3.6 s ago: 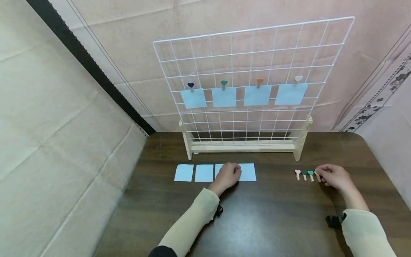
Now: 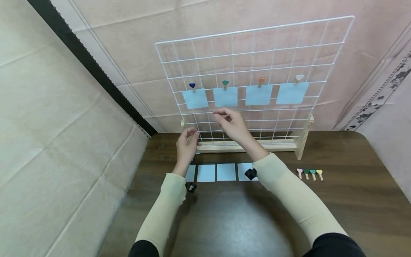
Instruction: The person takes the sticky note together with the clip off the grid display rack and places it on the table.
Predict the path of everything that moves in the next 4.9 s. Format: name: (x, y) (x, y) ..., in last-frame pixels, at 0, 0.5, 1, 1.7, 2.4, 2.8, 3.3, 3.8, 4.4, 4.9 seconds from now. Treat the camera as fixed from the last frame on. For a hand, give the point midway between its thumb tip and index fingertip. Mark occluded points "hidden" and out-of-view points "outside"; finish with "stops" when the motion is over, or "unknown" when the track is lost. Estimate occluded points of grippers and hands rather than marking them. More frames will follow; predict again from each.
light blue sticky note: (195, 99) (195, 99) (195, 99) (194, 100) (194, 100) (193, 101) (191, 102) (191, 103) (193, 108) (190, 115)
dark blue heart clip: (193, 87) (193, 87) (193, 87) (192, 86) (193, 86) (194, 87) (198, 90) (202, 94) (212, 98) (219, 106)
left hand: (196, 131) (191, 119) (188, 111) (188, 108) (186, 109) (185, 110) (183, 112) (183, 114) (184, 119) (180, 125)
right hand: (213, 113) (204, 95) (195, 84) (189, 83) (189, 83) (191, 83) (194, 86) (199, 90) (209, 94) (218, 103)

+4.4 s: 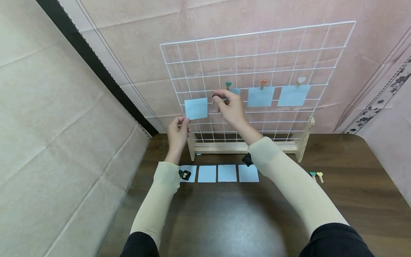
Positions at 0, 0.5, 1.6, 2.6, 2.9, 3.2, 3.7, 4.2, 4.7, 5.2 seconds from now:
light blue sticky note: (196, 109) (193, 115) (185, 131) (183, 148) (184, 154) (184, 159) (182, 163) (180, 169) (182, 177) (181, 180)
dark blue heart clip: (215, 99) (222, 107) (231, 128) (251, 137) (257, 143) (262, 150) (276, 163) (282, 173) (285, 177) (288, 179)
left hand: (187, 119) (183, 125) (176, 141) (173, 158) (173, 163) (173, 167) (171, 170) (169, 176) (171, 182) (170, 185)
right hand: (212, 95) (220, 104) (229, 124) (251, 136) (257, 138) (262, 146) (274, 160) (281, 169) (285, 174) (288, 176)

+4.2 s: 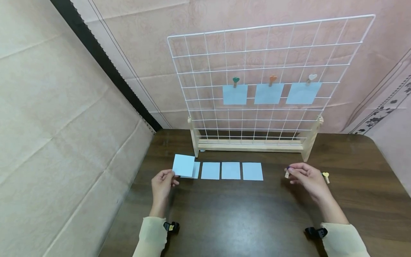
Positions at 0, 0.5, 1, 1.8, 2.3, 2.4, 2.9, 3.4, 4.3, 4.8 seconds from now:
light blue sticky note: (184, 166) (186, 172) (185, 175) (184, 181) (183, 183) (183, 183) (183, 185) (184, 187) (185, 188) (179, 189)
dark blue heart clip: (288, 172) (290, 177) (294, 179) (306, 185) stops
left hand: (172, 172) (175, 178) (173, 182) (173, 187) (172, 189) (172, 189) (173, 191) (174, 191) (175, 191) (183, 186)
right hand: (287, 169) (291, 173) (293, 176) (304, 182) (306, 183) (306, 183) (306, 183) (306, 182) (308, 181) (303, 170)

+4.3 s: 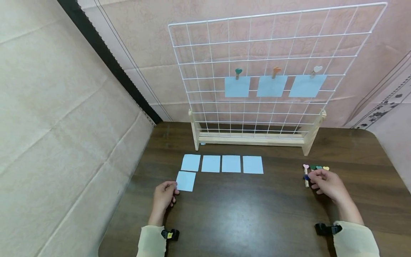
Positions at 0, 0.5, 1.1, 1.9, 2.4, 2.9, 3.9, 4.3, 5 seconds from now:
left hand: (175, 184) (183, 180) (198, 170) (204, 160) (209, 154) (209, 149) (214, 132) (218, 124) (222, 108)
right hand: (309, 175) (304, 165) (284, 159) (276, 148) (277, 139) (272, 129) (262, 109) (254, 97) (246, 78)

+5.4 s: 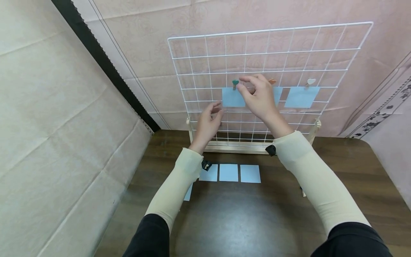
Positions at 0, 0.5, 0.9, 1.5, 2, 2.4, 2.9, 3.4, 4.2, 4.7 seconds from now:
light blue sticky note: (234, 97) (233, 97) (233, 98) (230, 99) (227, 103) (225, 114) (220, 121) (217, 132) (212, 147) (211, 151)
green heart clip: (235, 84) (234, 84) (234, 84) (238, 83) (247, 89) (251, 98) (258, 108) (271, 120) (281, 137) (293, 144)
left hand: (221, 106) (223, 99) (222, 99) (219, 103) (216, 106) (213, 117) (209, 124) (206, 135) (201, 148) (200, 153)
right hand: (237, 81) (232, 80) (232, 81) (236, 80) (245, 86) (249, 94) (256, 104) (268, 115) (281, 132) (292, 141)

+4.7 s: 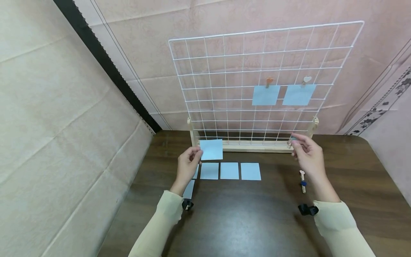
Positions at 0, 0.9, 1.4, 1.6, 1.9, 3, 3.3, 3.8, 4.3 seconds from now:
light blue sticky note: (211, 149) (207, 163) (206, 170) (207, 174) (207, 177) (208, 190) stops
green heart clip: (292, 141) (300, 163) (306, 176) (308, 180) (309, 184) (309, 189) stops
left hand: (201, 151) (197, 165) (196, 172) (197, 175) (197, 178) (199, 186) stops
right hand: (290, 138) (300, 160) (304, 172) (307, 175) (307, 179) (307, 184) (307, 184) (309, 185) (311, 184)

